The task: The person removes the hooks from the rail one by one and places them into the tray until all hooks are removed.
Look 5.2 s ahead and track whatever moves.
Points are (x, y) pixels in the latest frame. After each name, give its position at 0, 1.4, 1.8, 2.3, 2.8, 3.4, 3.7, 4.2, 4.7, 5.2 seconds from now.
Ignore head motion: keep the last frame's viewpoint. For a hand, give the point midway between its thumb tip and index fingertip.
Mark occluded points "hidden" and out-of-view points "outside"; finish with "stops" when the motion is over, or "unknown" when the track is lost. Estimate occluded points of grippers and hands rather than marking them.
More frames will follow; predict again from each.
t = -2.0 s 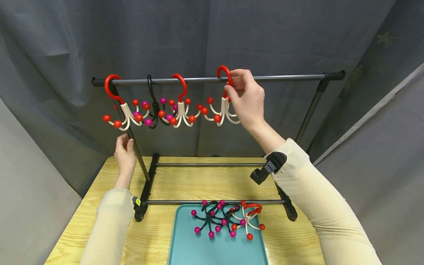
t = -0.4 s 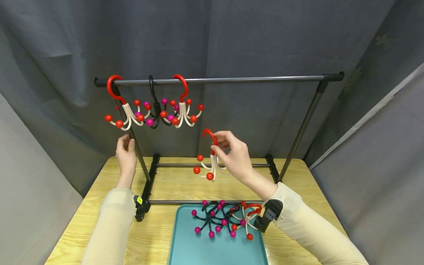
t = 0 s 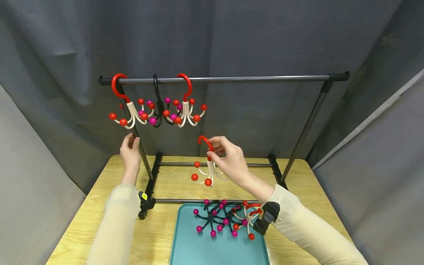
white hook hanger with red hook and red balls: (211, 164) (195, 196) (192, 202) (188, 208) (187, 209) (187, 214) (190, 214) (191, 214) (188, 209) (191, 214)
right hand: (214, 147) (196, 178) (193, 186) (190, 193) (190, 196) (191, 201) (193, 201) (199, 201) (197, 198) (197, 205)

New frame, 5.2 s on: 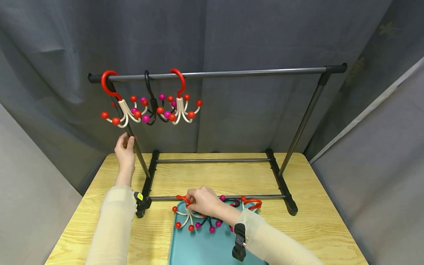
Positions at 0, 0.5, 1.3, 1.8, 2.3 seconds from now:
left hand: (141, 135) (141, 135) (141, 134) (139, 136) (128, 136)
right hand: (194, 203) (197, 206) (247, 155) (288, 130) (310, 117)

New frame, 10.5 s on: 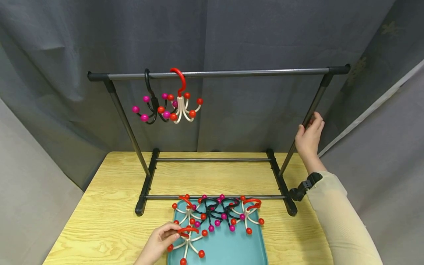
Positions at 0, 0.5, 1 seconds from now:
left hand: (188, 229) (186, 226) (180, 210)

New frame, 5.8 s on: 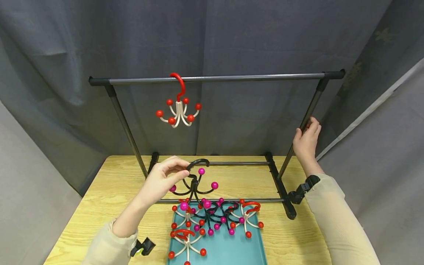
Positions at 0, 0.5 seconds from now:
black hook hanger with pink balls: (194, 184) (205, 212)
left hand: (197, 169) (208, 197)

